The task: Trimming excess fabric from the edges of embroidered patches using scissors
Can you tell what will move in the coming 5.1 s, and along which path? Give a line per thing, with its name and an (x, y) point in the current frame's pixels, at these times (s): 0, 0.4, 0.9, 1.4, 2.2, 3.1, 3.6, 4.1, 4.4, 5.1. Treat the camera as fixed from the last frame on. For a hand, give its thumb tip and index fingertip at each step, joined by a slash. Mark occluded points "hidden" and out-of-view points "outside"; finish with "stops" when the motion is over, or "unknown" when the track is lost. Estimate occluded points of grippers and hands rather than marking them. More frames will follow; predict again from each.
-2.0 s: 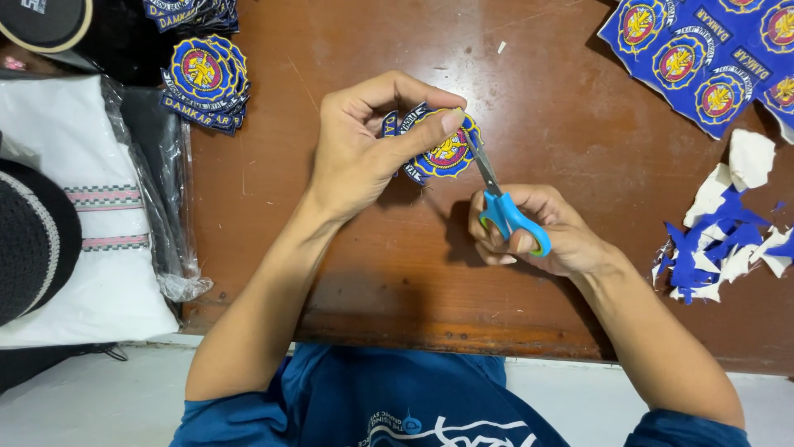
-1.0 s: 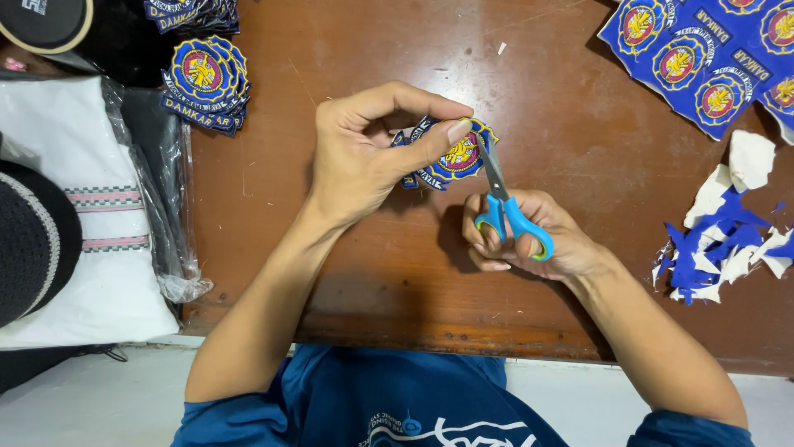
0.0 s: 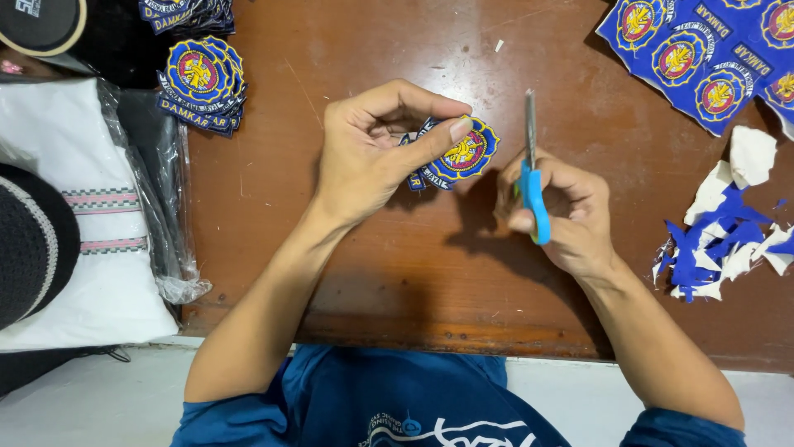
blue-handled scissors: (531, 171) (565, 132) (555, 141) (550, 144) (544, 143) (543, 145) (540, 146) (539, 147) (533, 152) (554, 146)
embroidered DAMKAR patch: (452, 151) (494, 178) (496, 162) (494, 164) (494, 163) (497, 165) (497, 166) (498, 164) (495, 164) (491, 172)
left hand: (464, 131)/(460, 113) (499, 162)/(495, 146) (508, 167)/(504, 150) (497, 165)/(499, 156) (493, 164)/(498, 156) (494, 172)/(498, 155) (491, 173)/(496, 157) (494, 172)/(497, 156) (491, 171)/(495, 160) (489, 173)/(492, 165)
right hand: (511, 222)/(527, 211) (524, 170)/(568, 181) (517, 173)/(561, 193) (520, 180)/(558, 193) (520, 183)/(557, 194) (522, 183)/(556, 196) (521, 188)/(556, 196) (521, 186)/(556, 198) (510, 188)/(555, 202) (509, 177)/(555, 198)

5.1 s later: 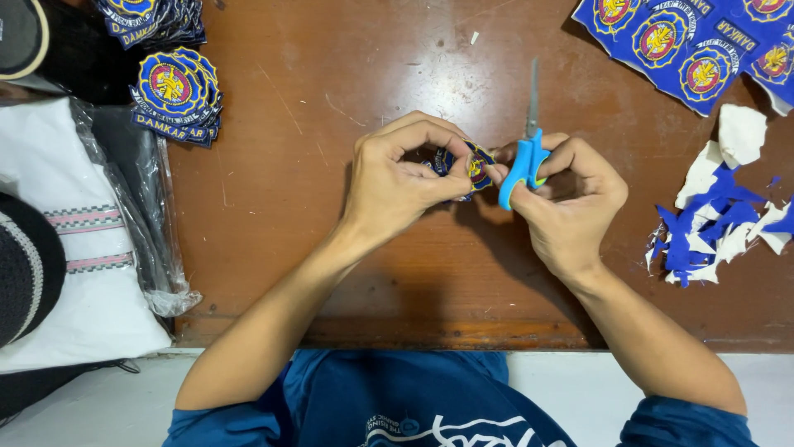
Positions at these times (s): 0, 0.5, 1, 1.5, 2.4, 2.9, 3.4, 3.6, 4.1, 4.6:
blue-handled scissors: (531, 138) (491, 182) (489, 180) (489, 179) (486, 180) (490, 182) (493, 185) (511, 185) (529, 128) (546, 112)
embroidered DAMKAR patch: (469, 168) (438, 133) (439, 132) (439, 130) (439, 133) (444, 136) (441, 138) (443, 138) (473, 169) (482, 155)
left hand: (467, 169)/(468, 161) (431, 127)/(429, 126) (432, 129)/(429, 128) (430, 128)/(427, 128) (429, 130)/(426, 132) (425, 129)/(428, 134) (428, 138)/(426, 132) (434, 138)/(431, 133) (463, 169)/(458, 159) (408, 146)/(427, 108)
right hand: (489, 172)/(536, 190) (504, 229)/(519, 240) (507, 226)/(520, 240) (503, 227)/(524, 242) (499, 226)/(520, 241) (504, 226)/(530, 241) (504, 230)/(537, 237) (519, 234)/(562, 239) (501, 167)/(546, 190) (514, 156)/(561, 171)

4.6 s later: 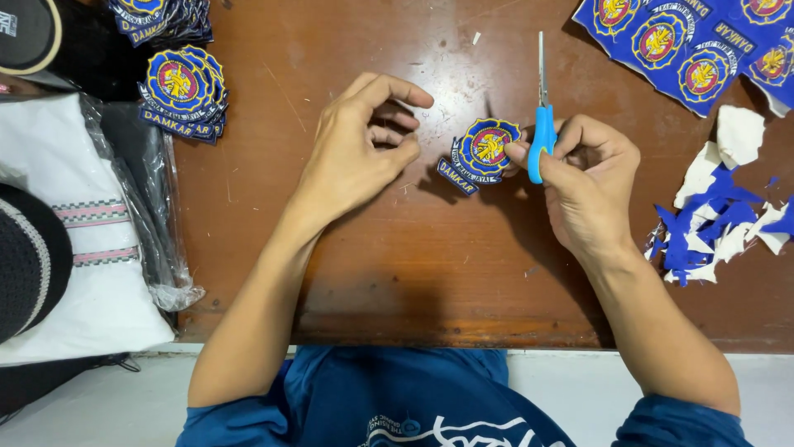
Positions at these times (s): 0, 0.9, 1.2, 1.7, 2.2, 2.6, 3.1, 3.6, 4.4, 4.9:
blue-handled scissors: (545, 112) (546, 113) (554, 112) (552, 111) (549, 105) (565, 110) (576, 101) (482, 174) (480, 180) (485, 173)
embroidered DAMKAR patch: (481, 154) (482, 152) (487, 149) (486, 147) (474, 136) (468, 119) (452, 105) (429, 92) (442, 106) (441, 105)
left hand: (408, 145)/(427, 107) (481, 173)/(464, 128) (420, 99)/(417, 132) (462, 136)/(456, 138) (460, 137)/(461, 110) (446, 129)/(451, 99) (440, 130)/(432, 85) (431, 118)/(420, 73) (438, 131)/(430, 86) (435, 124)/(429, 89)
right hand: (512, 155)/(559, 170) (510, 153)/(561, 175) (519, 153)/(566, 175) (516, 151)/(566, 173) (515, 147)/(549, 175) (559, 144)/(602, 131) (549, 150)/(580, 145) (487, 219)/(495, 206) (500, 231)/(489, 234) (515, 219)/(497, 228)

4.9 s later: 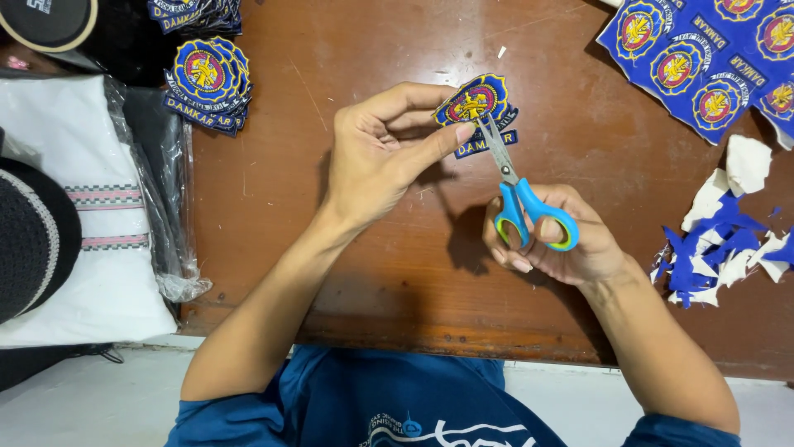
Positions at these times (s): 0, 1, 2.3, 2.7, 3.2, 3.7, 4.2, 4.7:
blue-handled scissors: (514, 184) (501, 180) (575, 133) (557, 145) (563, 139) (574, 135) (500, 186) (504, 183)
embroidered DAMKAR patch: (476, 114) (477, 107) (526, 151) (516, 151) (513, 155) (501, 147) (475, 111) (473, 108)
left hand: (469, 133)/(465, 98) (466, 131)/(463, 93) (517, 168)/(520, 151) (509, 170)/(515, 159) (506, 163)/(506, 157) (488, 161)/(490, 149) (463, 122)/(462, 110) (464, 121)/(459, 116)
right hand: (544, 231)/(519, 239) (515, 229)/(495, 227) (536, 173)/(575, 188) (533, 179)/(566, 194) (533, 179)/(566, 190) (531, 171)/(571, 188) (513, 226)/(502, 247) (526, 224)/(512, 249)

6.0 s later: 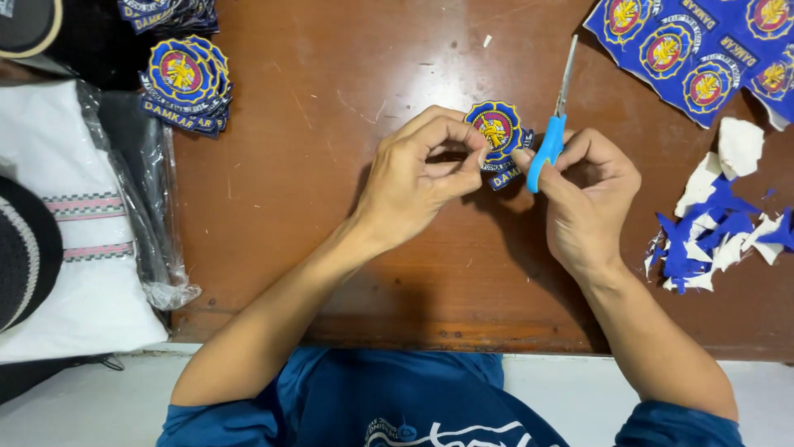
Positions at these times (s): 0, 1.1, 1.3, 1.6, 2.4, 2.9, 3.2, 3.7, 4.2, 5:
blue-handled scissors: (557, 119) (554, 127) (522, 173) (509, 190) (501, 188) (500, 187) (497, 187) (500, 187) (497, 191) (485, 185)
embroidered DAMKAR patch: (499, 142) (491, 139) (472, 119) (466, 114) (472, 117) (472, 116) (469, 117) (470, 115) (467, 118) (462, 109)
left hand: (480, 161)/(484, 149) (476, 149)/(472, 112) (459, 130)/(451, 94) (450, 124)/(446, 88) (453, 126)/(453, 96) (453, 126)/(452, 96) (451, 128)/(451, 97) (451, 125)/(449, 96) (450, 131)/(448, 103) (438, 115)/(441, 94)
right hand: (518, 155)/(559, 180) (515, 177)/(550, 178) (530, 231)/(512, 228) (535, 246)/(503, 232) (535, 236)/(507, 253) (532, 235)/(507, 250) (527, 237)/(503, 251) (532, 235)/(507, 250) (529, 241)/(503, 254) (511, 237)/(479, 232)

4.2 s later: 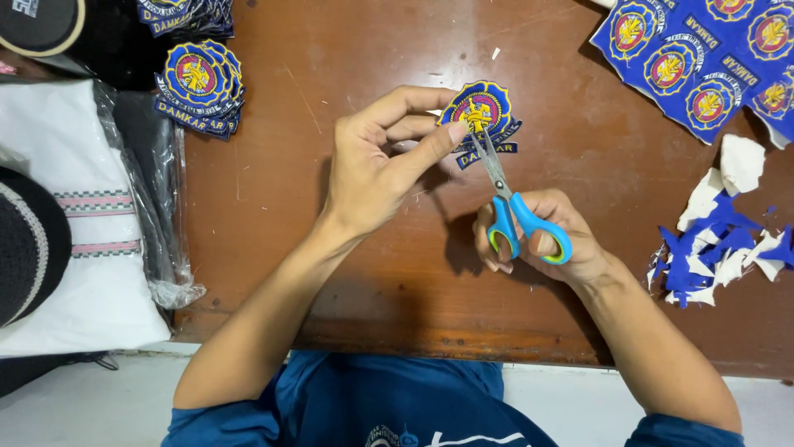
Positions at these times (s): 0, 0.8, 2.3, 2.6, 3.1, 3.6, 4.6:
blue-handled scissors: (506, 194) (494, 187) (567, 144) stops
embroidered DAMKAR patch: (479, 120) (473, 111) (513, 153) (514, 157) (519, 152) (511, 162) (513, 158)
left hand: (462, 133)/(460, 105) (450, 117)/(452, 96) (508, 176)/(507, 165) (503, 169)/(500, 166) (503, 166)/(505, 156) (505, 173)/(501, 168) (503, 165)/(499, 162)
right hand: (538, 245)/(510, 257) (519, 240)/(486, 234) (523, 175)/(574, 201) stops

